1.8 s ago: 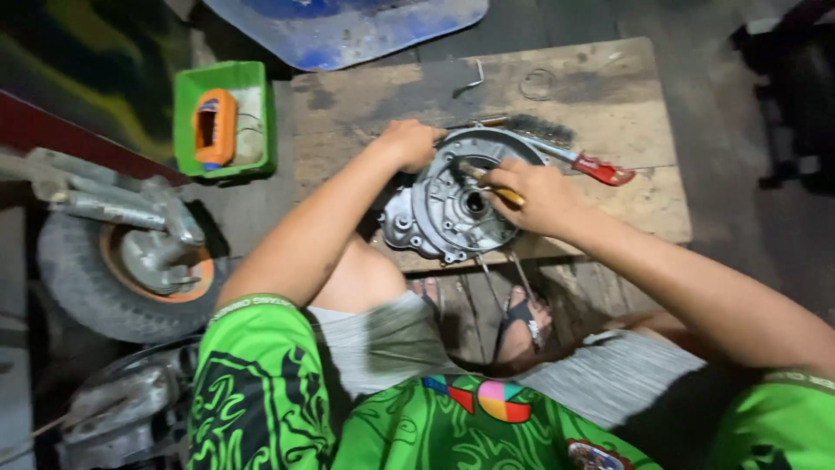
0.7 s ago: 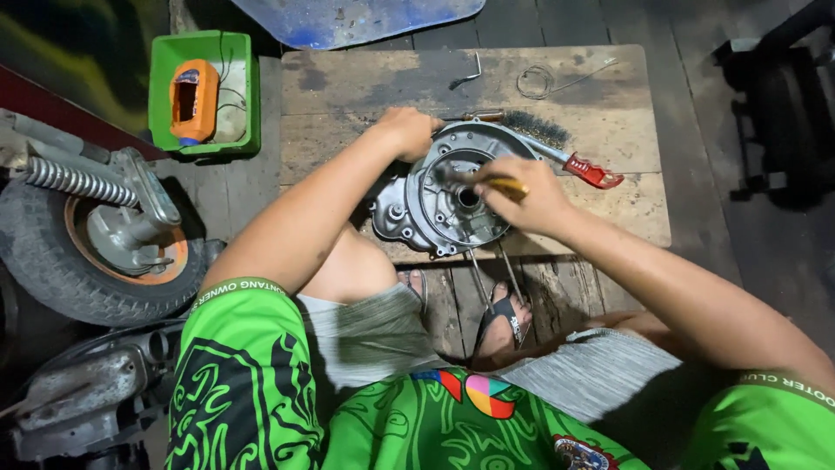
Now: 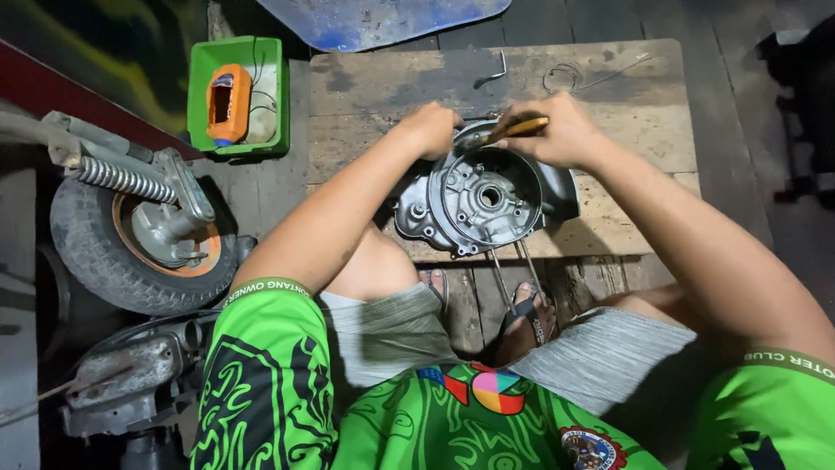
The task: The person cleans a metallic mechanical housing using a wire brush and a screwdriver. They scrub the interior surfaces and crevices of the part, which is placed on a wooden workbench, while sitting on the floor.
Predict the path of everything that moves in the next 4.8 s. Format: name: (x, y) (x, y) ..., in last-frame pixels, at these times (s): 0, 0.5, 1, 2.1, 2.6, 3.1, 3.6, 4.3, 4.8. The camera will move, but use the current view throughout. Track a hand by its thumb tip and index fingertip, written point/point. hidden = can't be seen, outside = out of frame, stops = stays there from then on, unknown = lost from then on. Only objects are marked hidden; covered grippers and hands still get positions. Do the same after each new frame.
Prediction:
small brush with yellow-brown handle: (506, 131) (507, 134) (514, 120) (539, 151) (532, 169) (518, 192) (520, 159) (532, 148) (495, 171)
left hand: (452, 144)/(455, 131) (428, 136)/(465, 126) (437, 137)/(461, 127) (453, 141)/(456, 132) (454, 141)/(452, 132) (453, 141)/(454, 131) (455, 143)/(452, 132) (453, 141)/(453, 132) (452, 136)/(453, 131)
right hand: (504, 151)/(501, 136) (505, 149)/(495, 137) (518, 137)/(512, 119) (537, 175)/(540, 164) (532, 186)/(531, 163) (511, 212)/(506, 189) (517, 183)/(519, 170) (532, 160)/(532, 146) (489, 181)/(490, 167)

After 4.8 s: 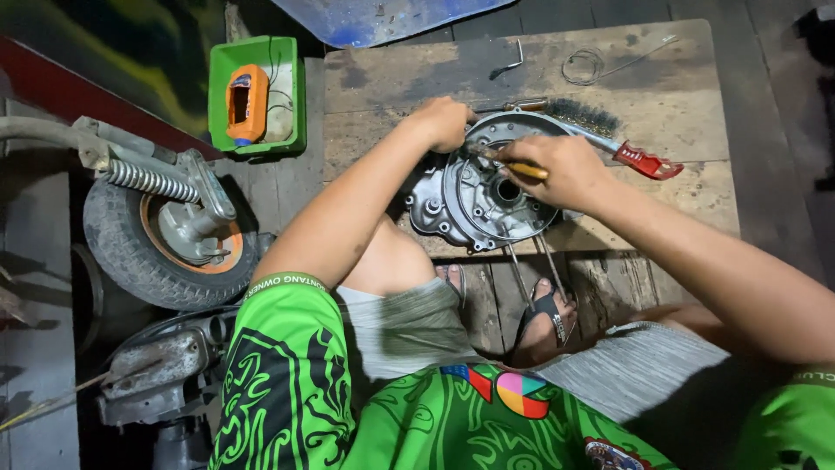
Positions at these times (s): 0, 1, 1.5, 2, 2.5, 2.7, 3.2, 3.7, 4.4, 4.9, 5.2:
small brush with yellow-brown handle: (511, 163) (546, 62) (573, 77) (551, 92) (554, 97) (560, 93) (581, 81) (591, 122) (511, 153) (512, 135) (487, 151)
left hand: (467, 128)/(469, 123) (445, 128)/(475, 120) (456, 128)/(475, 122) (456, 126)/(476, 120) (461, 135)/(474, 122) (462, 136)/(476, 120) (463, 136)/(474, 123) (465, 138)/(475, 121) (472, 128)/(466, 126) (452, 126)/(475, 128) (457, 128)/(474, 127)
right hand: (505, 173)/(506, 159) (534, 70)/(550, 57) (556, 81)/(568, 74) (542, 92)/(560, 88) (534, 95)/(564, 82) (547, 103)/(549, 100) (561, 79)/(571, 83) (577, 134)/(595, 144) (501, 170)/(495, 159) (509, 146)/(503, 137) (482, 160)/(475, 156)

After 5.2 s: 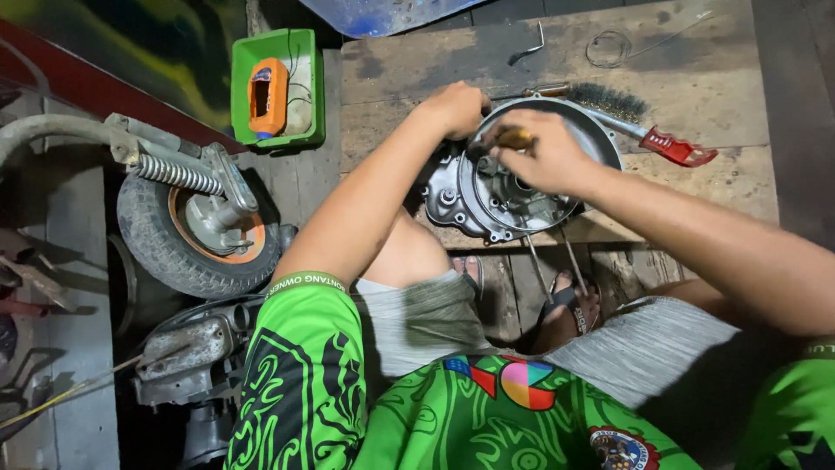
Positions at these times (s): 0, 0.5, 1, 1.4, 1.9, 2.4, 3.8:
small brush with yellow-brown handle: (502, 140) (524, 132) (530, 118) (555, 105) (532, 136) (538, 138) (556, 165)
right hand: (496, 150)/(490, 145) (522, 130)/(506, 129) (531, 122)/(532, 125) (550, 102)/(550, 112) (527, 141)/(524, 137) (535, 149)/(525, 136) (563, 170)/(538, 162)

